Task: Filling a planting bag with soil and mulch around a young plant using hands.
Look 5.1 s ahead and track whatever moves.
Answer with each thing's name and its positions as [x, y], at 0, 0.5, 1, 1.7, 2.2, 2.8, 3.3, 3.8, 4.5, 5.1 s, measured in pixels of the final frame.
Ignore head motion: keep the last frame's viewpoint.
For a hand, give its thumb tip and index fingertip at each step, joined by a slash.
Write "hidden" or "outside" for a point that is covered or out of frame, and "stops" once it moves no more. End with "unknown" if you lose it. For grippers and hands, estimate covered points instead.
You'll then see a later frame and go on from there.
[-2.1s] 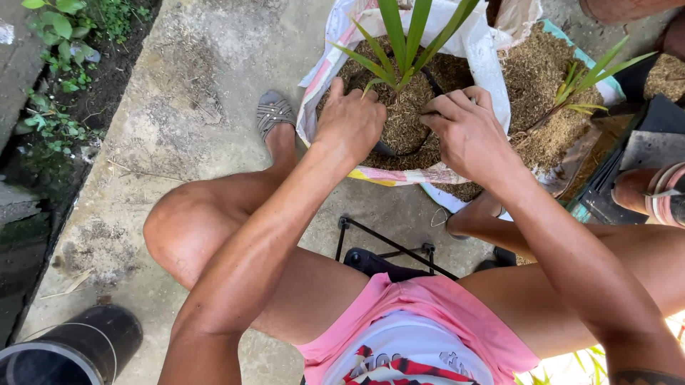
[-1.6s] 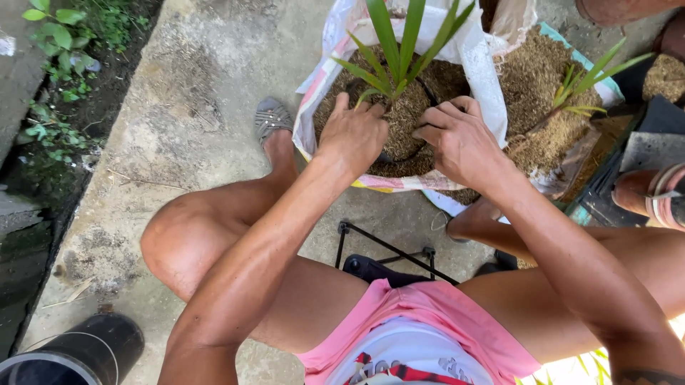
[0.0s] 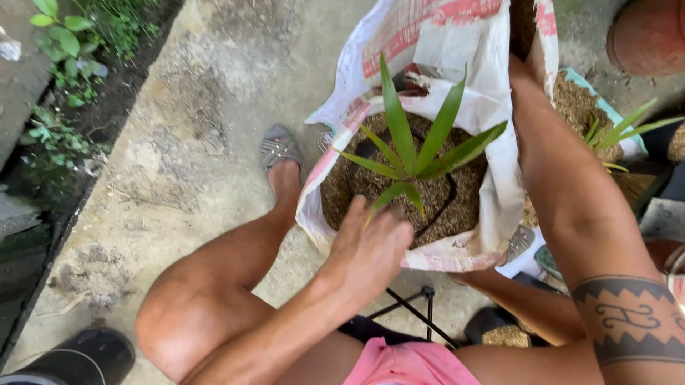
black planting bag with young palm: [412, 198] [412, 198] [412, 198] [405, 192] [403, 196] [408, 193] [407, 196] [406, 192] stops
handful of soil and mulch: hidden hidden hidden [506, 174] [439, 190] hidden hidden hidden hidden hidden
left hand: [384, 219]/[399, 234] [364, 229]/[371, 235] [338, 230]/[356, 242] [389, 201]/[410, 172] [388, 204]/[419, 181] [399, 206]/[418, 185] [399, 208]/[419, 197] [395, 203]/[415, 183] [373, 183]/[409, 166] [380, 178]/[389, 195]
right hand: [467, 50]/[484, 40] [505, 56]/[530, 52] [526, 30]/[530, 38] [535, 133]/[515, 155] [463, 165]/[444, 146] [455, 160]/[430, 159] [434, 165]/[422, 156] [411, 208]/[415, 183] [412, 179]/[412, 181] [423, 211]/[422, 200]

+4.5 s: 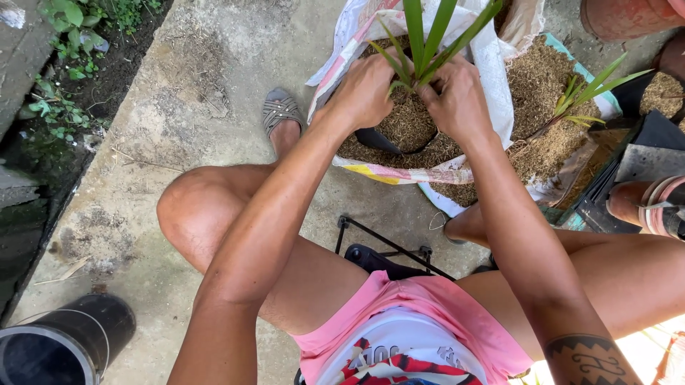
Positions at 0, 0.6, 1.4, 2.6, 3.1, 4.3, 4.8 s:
left hand: [380, 94]/[413, 72] [387, 83]/[395, 104] [396, 93]/[397, 96] [375, 107]/[383, 106] [380, 124]/[385, 130] [392, 137]/[394, 149] [390, 151]/[394, 155]
right hand: [416, 84]/[416, 86] [427, 112]/[426, 103] [416, 115]/[411, 104] [431, 96]/[417, 93] [426, 127]/[410, 120] [430, 159]/[415, 150] [432, 152]/[430, 144]

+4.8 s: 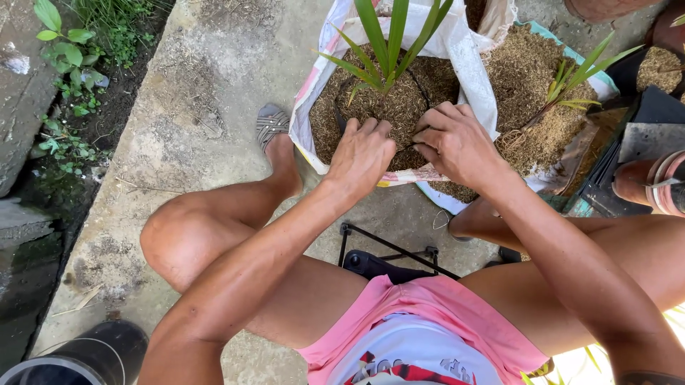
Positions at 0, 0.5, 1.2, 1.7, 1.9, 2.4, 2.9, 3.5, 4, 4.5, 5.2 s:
black planting bag with young palm: [385, 109] [386, 106] [382, 109] [374, 111] [374, 111] [372, 113] [389, 117] [380, 116] stops
left hand: [376, 154]/[381, 158] [379, 158]/[383, 160] [393, 169]/[400, 152] [410, 144]/[423, 105] [414, 140]/[425, 105] [421, 126]/[422, 94] [350, 139]/[366, 133] [387, 58]/[394, 57] [391, 43]/[390, 55] [365, 60]/[367, 74] [367, 48]/[375, 55]
right hand: [418, 151]/[415, 143] [409, 161]/[403, 150] [414, 151]/[407, 149] [432, 111]/[429, 109] [431, 113]/[427, 112] [432, 112]/[427, 112] [433, 127]/[422, 114] [398, 115]/[397, 93] [404, 104]/[395, 83] [410, 100]/[383, 76] [397, 90]/[377, 87]

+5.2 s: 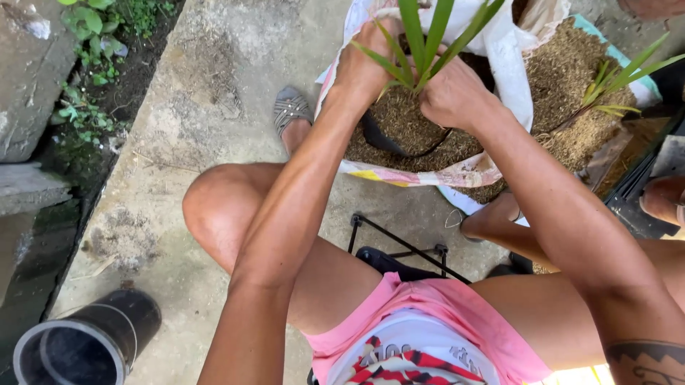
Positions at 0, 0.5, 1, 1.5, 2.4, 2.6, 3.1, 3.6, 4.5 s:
black planting bag with young palm: [405, 113] [410, 115] [419, 106] [420, 102] [414, 106] [415, 103] [413, 106] [416, 105] [412, 100]
left hand: [403, 41]/[411, 48] [360, 72]/[370, 52] [367, 84]/[371, 82] [361, 98]/[361, 92] [375, 119]/[367, 131] [374, 128]/[372, 137] [386, 146]/[384, 151] [400, 157]/[404, 146] [415, 159]/[422, 155]
right hand: [430, 87]/[410, 83] [461, 106]/[425, 71] [380, 115]/[392, 78] [395, 96]/[377, 89] [393, 101]/[377, 118] [385, 108]/[374, 127] [409, 108]/[399, 140] [431, 164]/[424, 152] [440, 150]/[440, 152]

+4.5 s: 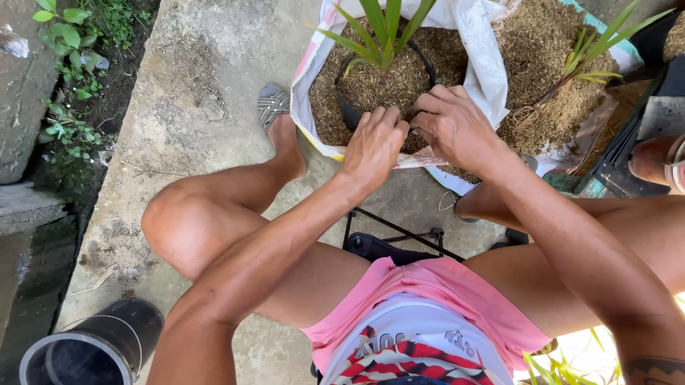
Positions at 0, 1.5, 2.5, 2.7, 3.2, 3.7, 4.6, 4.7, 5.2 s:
left hand: [396, 143]/[402, 139] [423, 114]/[419, 70] [351, 99]/[351, 84] [357, 79]/[351, 56] [334, 69]/[349, 81] [342, 71]/[345, 71] [335, 89]/[338, 100] [337, 89]/[335, 98] [346, 102]/[340, 116]
right hand: [419, 132]/[419, 134] [437, 83]/[435, 79] [409, 84]/[399, 61] [423, 79]/[401, 70] [411, 67]/[390, 67] [416, 75]/[369, 62] [354, 108]/[348, 78] [354, 104]/[343, 83] [362, 106]/[351, 110]

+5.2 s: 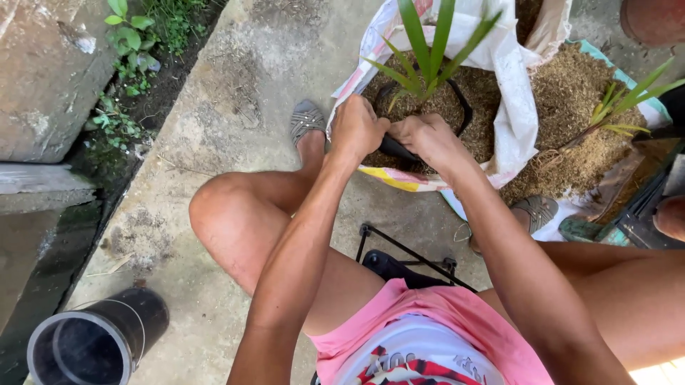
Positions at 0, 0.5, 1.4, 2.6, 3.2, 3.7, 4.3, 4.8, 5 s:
left hand: [379, 118]/[371, 131] [391, 135]/[386, 145] [414, 148]/[410, 160] [396, 129]/[413, 107] [402, 130]/[414, 113] [402, 147]/[413, 125] [401, 107]/[417, 98] [387, 126]/[406, 107] [388, 129]/[406, 112]
right hand: [396, 124]/[383, 127] [411, 126]/[396, 143] [437, 129]/[454, 159] [430, 129]/[421, 103] [427, 142]/[418, 115] [423, 152]/[417, 129] [424, 130]/[419, 103] [431, 143]/[426, 108] [430, 145]/[421, 111]

